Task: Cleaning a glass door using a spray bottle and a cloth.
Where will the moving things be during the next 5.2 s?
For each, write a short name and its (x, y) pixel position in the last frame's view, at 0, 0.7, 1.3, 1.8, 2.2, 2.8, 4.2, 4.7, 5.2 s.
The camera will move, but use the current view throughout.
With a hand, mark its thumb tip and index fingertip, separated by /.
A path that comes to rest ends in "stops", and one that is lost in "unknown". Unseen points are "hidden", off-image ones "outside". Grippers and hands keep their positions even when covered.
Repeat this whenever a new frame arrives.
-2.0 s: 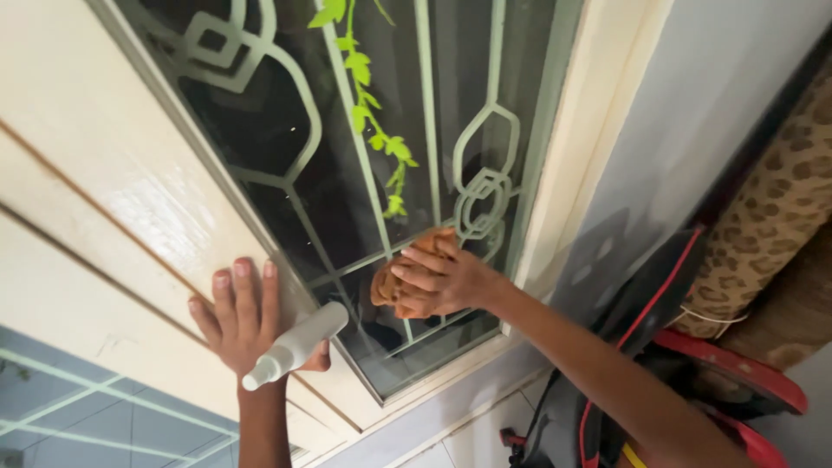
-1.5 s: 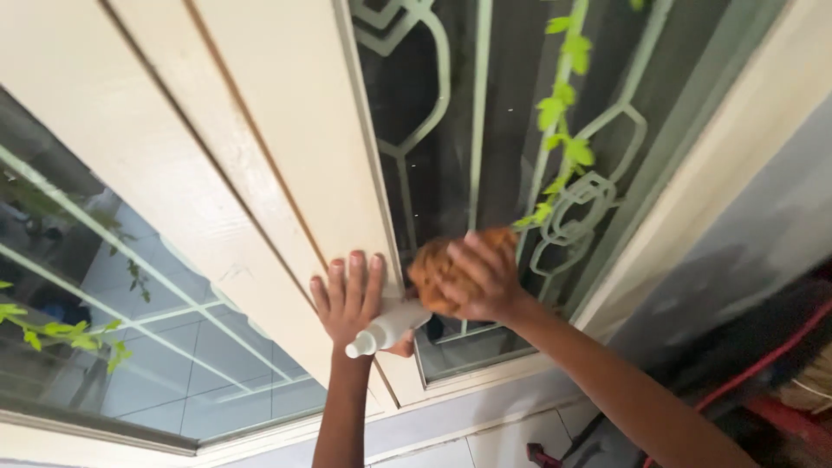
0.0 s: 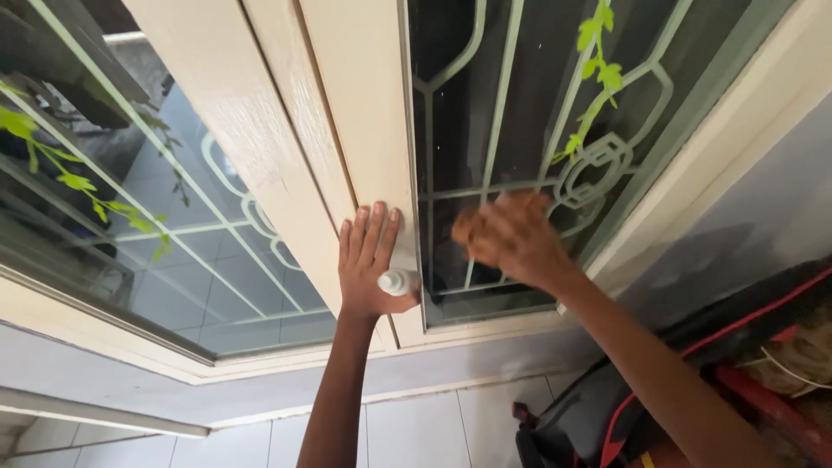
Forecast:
small white spray bottle: (398, 282) (363, 336) (287, 364) (232, 392) (225, 349) (221, 315) (217, 343) (275, 331) (267, 339)
orange-brown cloth: (494, 224) (481, 239) (266, 351) (251, 376) (234, 380) (150, 376) (159, 365) (247, 341) (248, 345)
left hand: (422, 277)/(393, 212) (381, 343)/(373, 273) (286, 356)/(298, 308) (249, 378)/(231, 346) (215, 365)/(222, 353) (139, 360)/(130, 350) (152, 351)/(146, 337) (240, 323)/(227, 320) (273, 356)/(258, 309)
right hand: (476, 245)/(472, 230) (473, 250)/(493, 222) (260, 382)/(277, 307) (203, 367)/(208, 357) (226, 301)/(216, 294) (204, 278)/(221, 310) (181, 319)/(224, 328) (250, 326)/(280, 316) (279, 314)/(270, 274)

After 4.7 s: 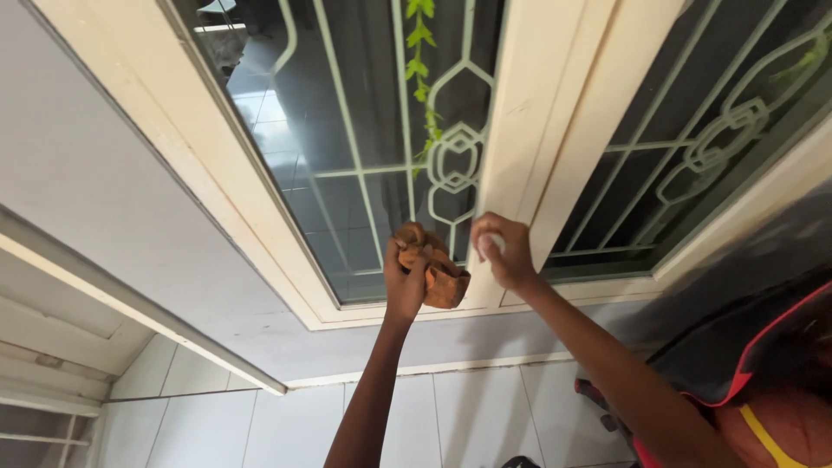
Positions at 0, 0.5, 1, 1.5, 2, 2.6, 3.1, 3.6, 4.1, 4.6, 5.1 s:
small white spray bottle: (490, 246) (479, 254) (414, 263) (350, 257) (212, 143) (218, 160) (222, 160) (224, 145) (241, 145) (246, 140) (242, 136)
orange-brown cloth: (432, 266) (463, 258) (404, 240) (382, 241) (331, 86) (321, 131) (308, 140) (315, 94) (342, 110) (323, 184) (308, 68)
left hand: (427, 250)/(414, 248) (487, 267)/(471, 229) (392, 236)/(398, 226) (320, 221)/(342, 206) (206, 117)/(205, 87) (222, 136)/(214, 125) (221, 138)/(215, 125) (245, 144)/(218, 114) (260, 133)/(247, 126) (257, 133)/(252, 127) (253, 131)/(248, 122)
right hand: (485, 234)/(480, 239) (507, 226)/(475, 202) (451, 216)/(437, 206) (384, 224)/(386, 206) (337, 109)/(322, 75) (293, 163)/(303, 154) (293, 171)/(303, 169) (293, 125)/(284, 101) (315, 146)/(319, 131) (311, 201)/(316, 192) (278, 109)/(291, 86)

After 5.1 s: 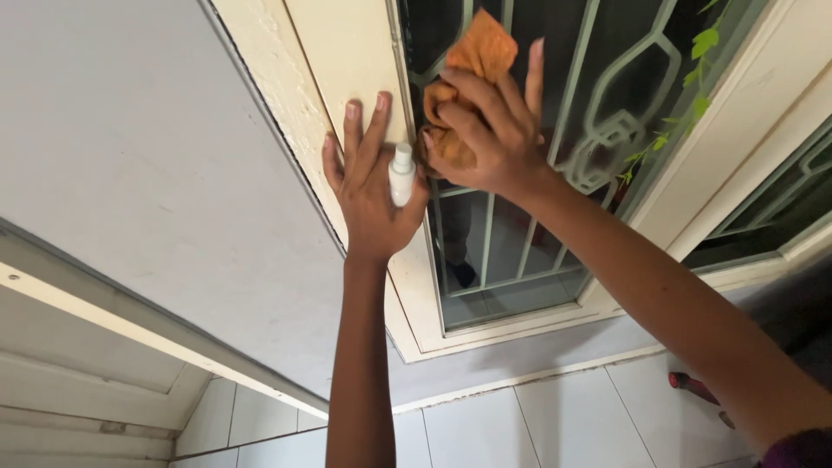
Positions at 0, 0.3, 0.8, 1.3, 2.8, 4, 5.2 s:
small white spray bottle: (402, 177) (395, 177) (398, 176) (395, 173) (397, 212) (625, 240) (638, 175)
orange-brown cloth: (465, 91) (451, 215) (476, 83) (457, 234) (501, 79) (536, 234) (442, 153)
left hand: (415, 170)/(405, 161) (409, 170)/(402, 159) (410, 171)/(399, 163) (405, 170)/(398, 159) (418, 186)/(414, 181) (563, 235)/(540, 215) (490, 159)/(473, 130)
right hand: (428, 141)/(448, 113) (432, 240)/(442, 221) (441, 121)/(463, 90) (452, 253)/(444, 247) (469, 117)/(497, 73) (612, 251)/(605, 199) (608, 196)/(631, 126)

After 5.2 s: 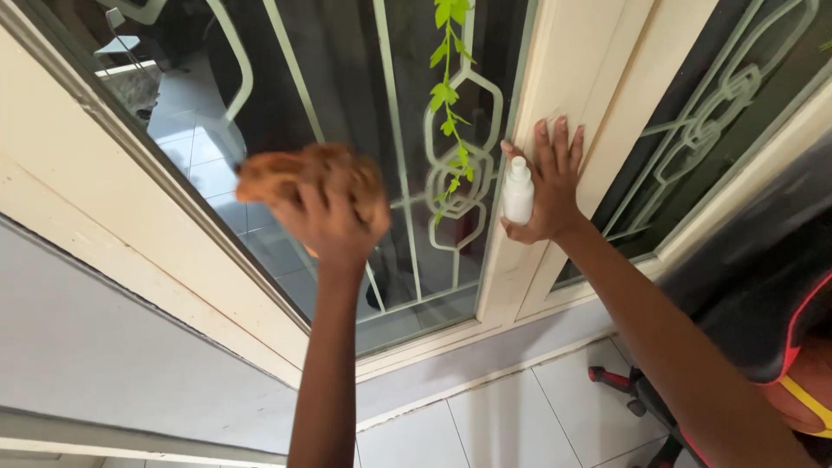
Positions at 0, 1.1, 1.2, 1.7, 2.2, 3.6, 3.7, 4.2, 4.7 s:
small white spray bottle: (519, 192) (520, 196) (519, 198) (523, 201) (518, 202) (554, 213) stops
orange-brown cloth: (312, 189) (377, 217) (364, 162) (409, 231) (413, 189) (442, 235) (441, 239) (438, 145) (441, 250)
left hand: (368, 190)/(339, 163) (440, 216)/(421, 192) (445, 160)/(421, 129) (468, 229)/(454, 209) (481, 188)/(459, 163) (492, 230)/(467, 213) (487, 237)/(465, 220) (495, 147)/(468, 123) (473, 255)/(457, 236)
right hand: (496, 214)/(507, 146) (500, 217)/(512, 148) (502, 216)/(516, 149) (503, 222)/(516, 152) (501, 225)/(513, 157) (544, 221)/(538, 162) stops

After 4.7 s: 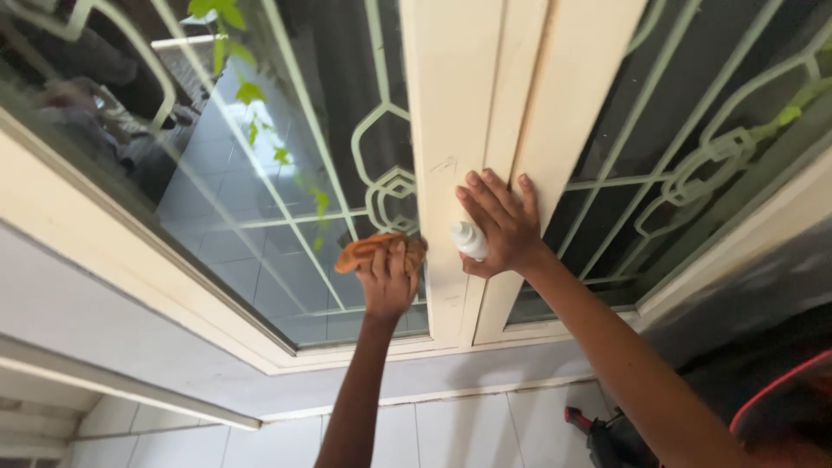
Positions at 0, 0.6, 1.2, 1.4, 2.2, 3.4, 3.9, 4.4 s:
small white spray bottle: (469, 241) (468, 239) (396, 255) (350, 281) (307, 290) (511, 425) (531, 371) (547, 251)
orange-brown cloth: (378, 254) (228, 239) (235, 230) (312, 263) (254, 246) (535, 424) (598, 445) (608, 346)
left hand: (411, 265)/(395, 243) (267, 231)/(229, 227) (277, 244)/(251, 223) (337, 281)/(345, 267) (294, 265)/(275, 234) (507, 397)/(524, 365) (549, 373)/(542, 366) (562, 263)/(577, 232)
right hand: (461, 247)/(462, 190) (446, 249)/(469, 188) (380, 269)/(401, 218) (344, 289)/(347, 238) (289, 298)/(308, 248) (557, 435)/(559, 376) (600, 419)/(614, 404) (602, 326)/(626, 314)

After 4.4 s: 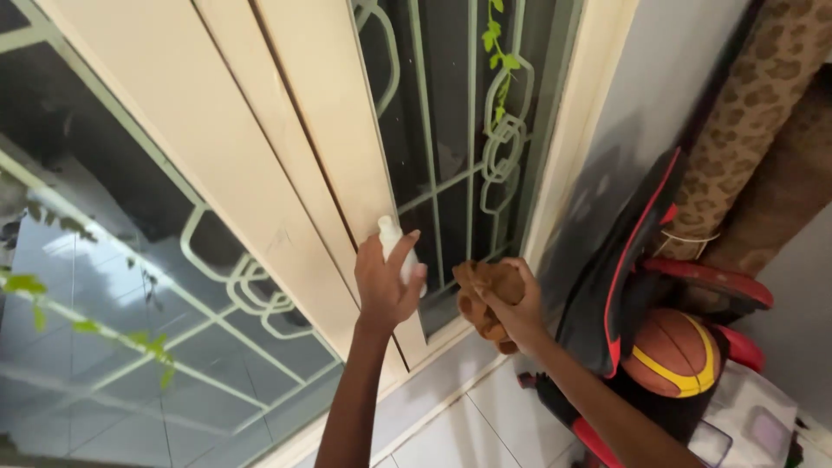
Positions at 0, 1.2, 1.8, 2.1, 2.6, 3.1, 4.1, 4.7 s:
small white spray bottle: (402, 255) (399, 204) stops
orange-brown cloth: (489, 299) (458, 140) (450, 167) (454, 88) (444, 147) (447, 153) (443, 126) (453, 97)
left hand: (416, 258)/(415, 232) (418, 208)/(409, 193) stops
right hand: (478, 286)/(489, 269) (445, 187)/(446, 176) (425, 190)/(439, 188) (423, 110)/(439, 109) (414, 174)/(428, 168) (415, 178)/(418, 168) (412, 141)/(422, 137) (434, 134)/(454, 115)

